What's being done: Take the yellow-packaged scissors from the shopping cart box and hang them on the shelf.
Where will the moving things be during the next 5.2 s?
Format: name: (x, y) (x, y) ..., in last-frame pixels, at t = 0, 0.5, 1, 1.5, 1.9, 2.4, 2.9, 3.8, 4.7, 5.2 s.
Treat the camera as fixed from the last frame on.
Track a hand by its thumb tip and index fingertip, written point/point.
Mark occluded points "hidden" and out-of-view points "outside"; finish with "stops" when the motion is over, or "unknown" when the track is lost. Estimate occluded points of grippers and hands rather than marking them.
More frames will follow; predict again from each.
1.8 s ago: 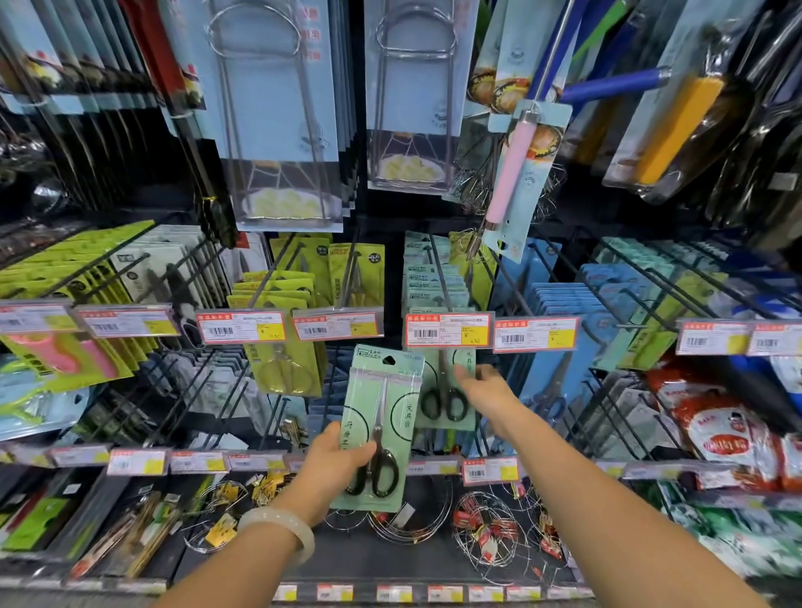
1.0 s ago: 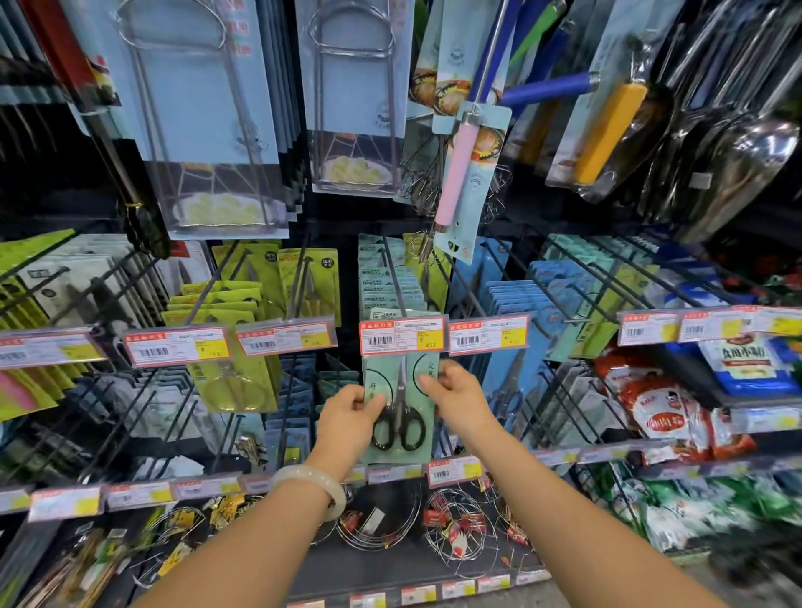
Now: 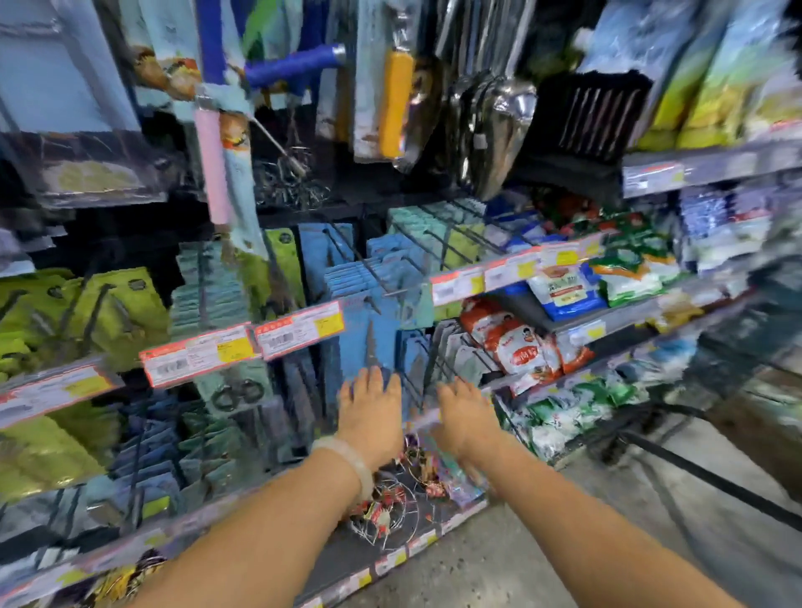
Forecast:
yellow pack of purple scissors: hidden outside outside outside outside outside outside outside (648, 466) (449, 542)
yellow pack of purple scissors: hidden hidden hidden hidden hidden outside outside outside (626, 416) (442, 437)
left hand: (408, 420)/(389, 365) (731, 462)/(729, 411) outside outside outside outside outside outside (633, 476)/(649, 485) (432, 561)/(431, 555)
right hand: (430, 421)/(440, 377) outside outside outside outside outside outside outside (650, 432)/(620, 420) (465, 448)/(441, 424)

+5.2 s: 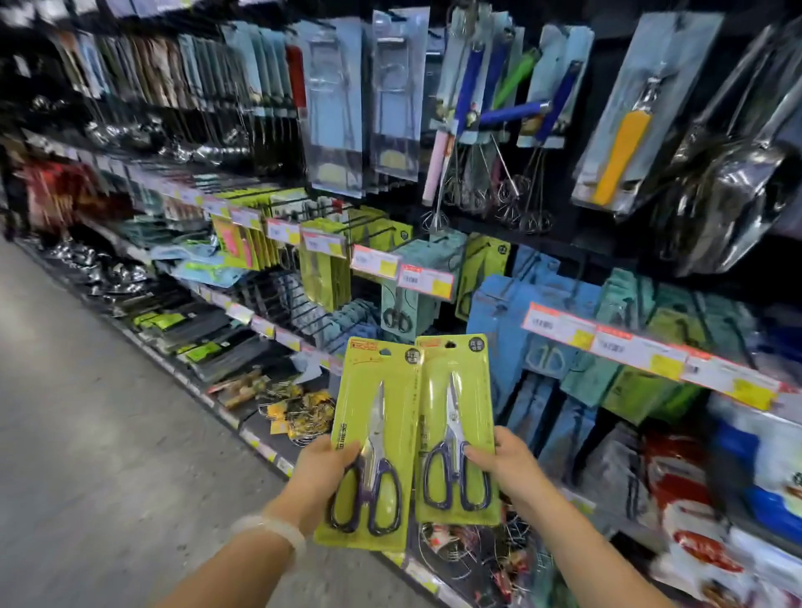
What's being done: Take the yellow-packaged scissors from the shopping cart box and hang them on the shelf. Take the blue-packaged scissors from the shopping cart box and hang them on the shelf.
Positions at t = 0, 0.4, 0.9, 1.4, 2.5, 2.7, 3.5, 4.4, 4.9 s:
yellow pack of purple scissors: (373, 445) (354, 384) (357, 359) (366, 353) (412, 336) (411, 339) (461, 265) hidden hidden
yellow pack of purple scissors: (456, 429) (422, 356) (427, 348) (439, 338) (449, 253) (449, 253) hidden hidden hidden
left hand: (359, 445)/(364, 447) (346, 386)/(344, 390) (349, 360)/(356, 362) (360, 350)/(362, 355) (406, 339)/(396, 350) (404, 342)/(400, 347) (514, 449)/(548, 415) unknown
right hand: (459, 445)/(471, 428) (424, 364)/(430, 360) (419, 363)/(426, 357) (430, 347)/(440, 347) (427, 344)/(428, 333) (428, 349)/(429, 336) (533, 473)/(572, 463) unknown

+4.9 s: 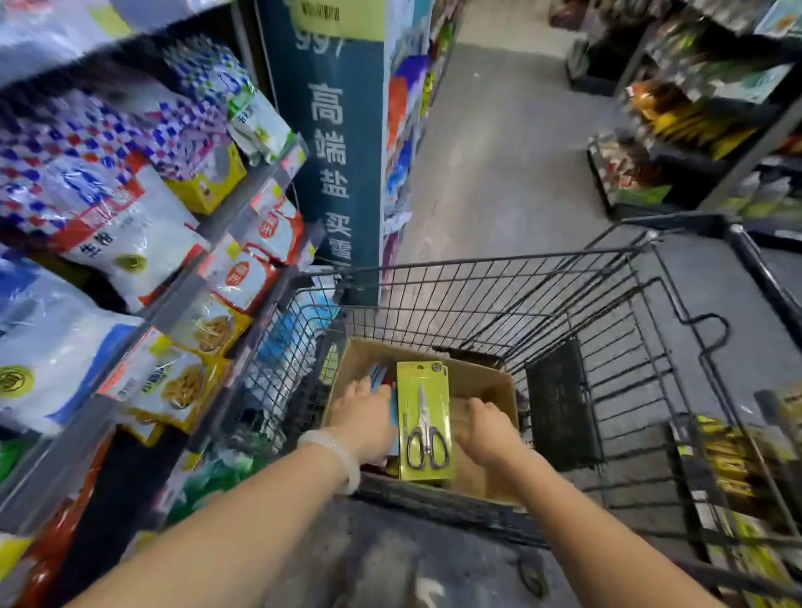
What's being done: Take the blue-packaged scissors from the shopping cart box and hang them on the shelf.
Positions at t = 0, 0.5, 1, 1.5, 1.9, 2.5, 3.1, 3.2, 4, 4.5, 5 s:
yellow pack of purple scissors: (424, 420) (425, 414) (434, 408) (376, 399) (370, 395) (308, 385) hidden hidden hidden hidden hidden
yellow pack of purple scissors: hidden hidden (451, 385) (432, 417) (436, 418) (357, 348) hidden hidden hidden hidden hidden
left hand: (395, 422)/(385, 386) (396, 410)/(382, 398) (411, 409)/(394, 408) (366, 400)/(362, 406) (358, 400)/(359, 401) (293, 394)/(296, 400) unknown
right hand: (449, 429)/(463, 408) (420, 428)/(441, 418) (441, 421)/(446, 413) (434, 422)/(458, 423) (448, 417)/(451, 419) (361, 358)/(356, 347) unknown

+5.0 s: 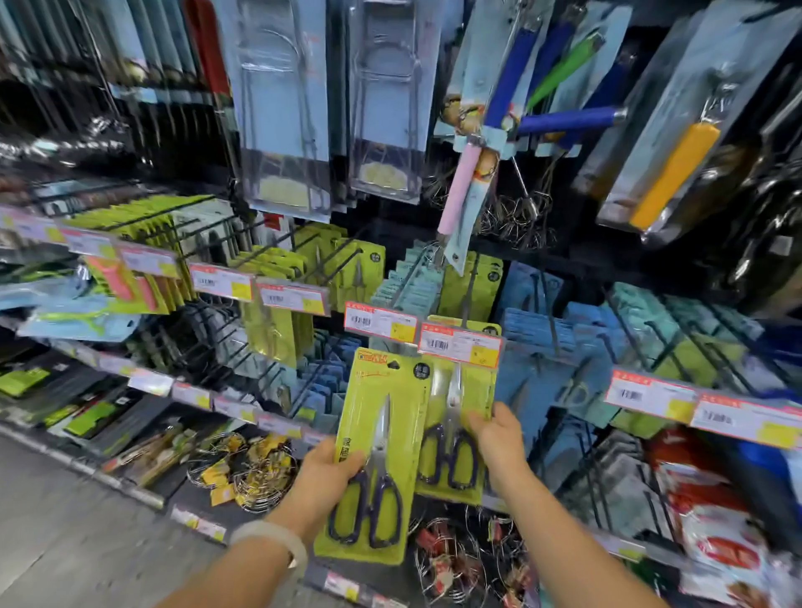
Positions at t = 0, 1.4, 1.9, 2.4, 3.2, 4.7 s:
yellow pack of purple scissors: (376, 455) (451, 397) (477, 311) hidden hidden hidden
left hand: (361, 454)/(370, 447) (429, 412)/(405, 394) (559, 513)/(545, 451) outside outside outside
right hand: (470, 414)/(476, 408) (464, 412)/(482, 408) (566, 527)/(587, 518) outside unknown

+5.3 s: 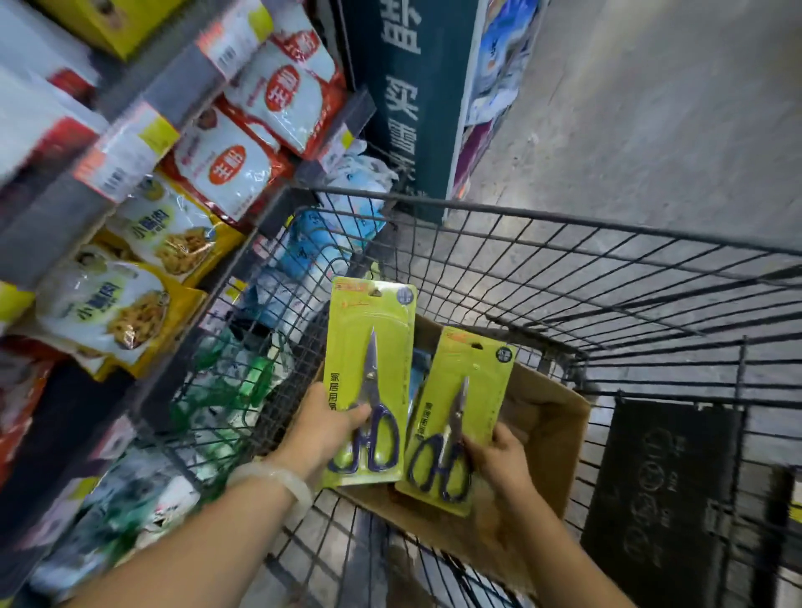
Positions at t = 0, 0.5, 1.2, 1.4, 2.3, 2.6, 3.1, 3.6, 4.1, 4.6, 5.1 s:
yellow pack of purple scissors: (368, 382) (111, 438) hidden hidden hidden hidden hidden hidden hidden hidden hidden
yellow pack of purple scissors: (457, 420) (248, 388) hidden hidden hidden hidden hidden hidden hidden hidden hidden
left hand: (369, 404)/(352, 393) (125, 478)/(99, 471) unknown
right hand: (463, 437)/(470, 424) (262, 411)/(253, 389) unknown

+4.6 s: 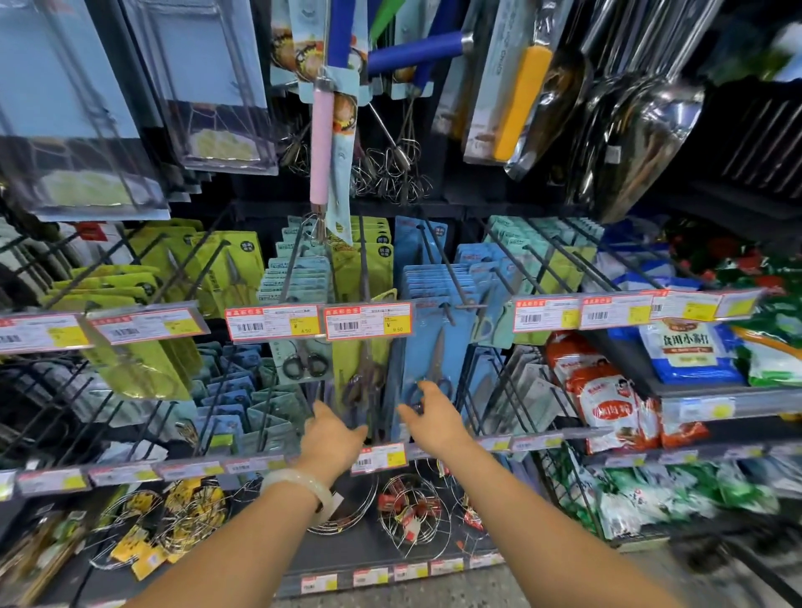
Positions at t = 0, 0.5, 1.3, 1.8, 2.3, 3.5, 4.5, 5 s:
left hand: (366, 424)/(324, 406) (526, 447)/(527, 385) outside outside outside outside outside outside
right hand: (397, 402)/(416, 383) (549, 451)/(559, 404) outside outside outside outside outside outside

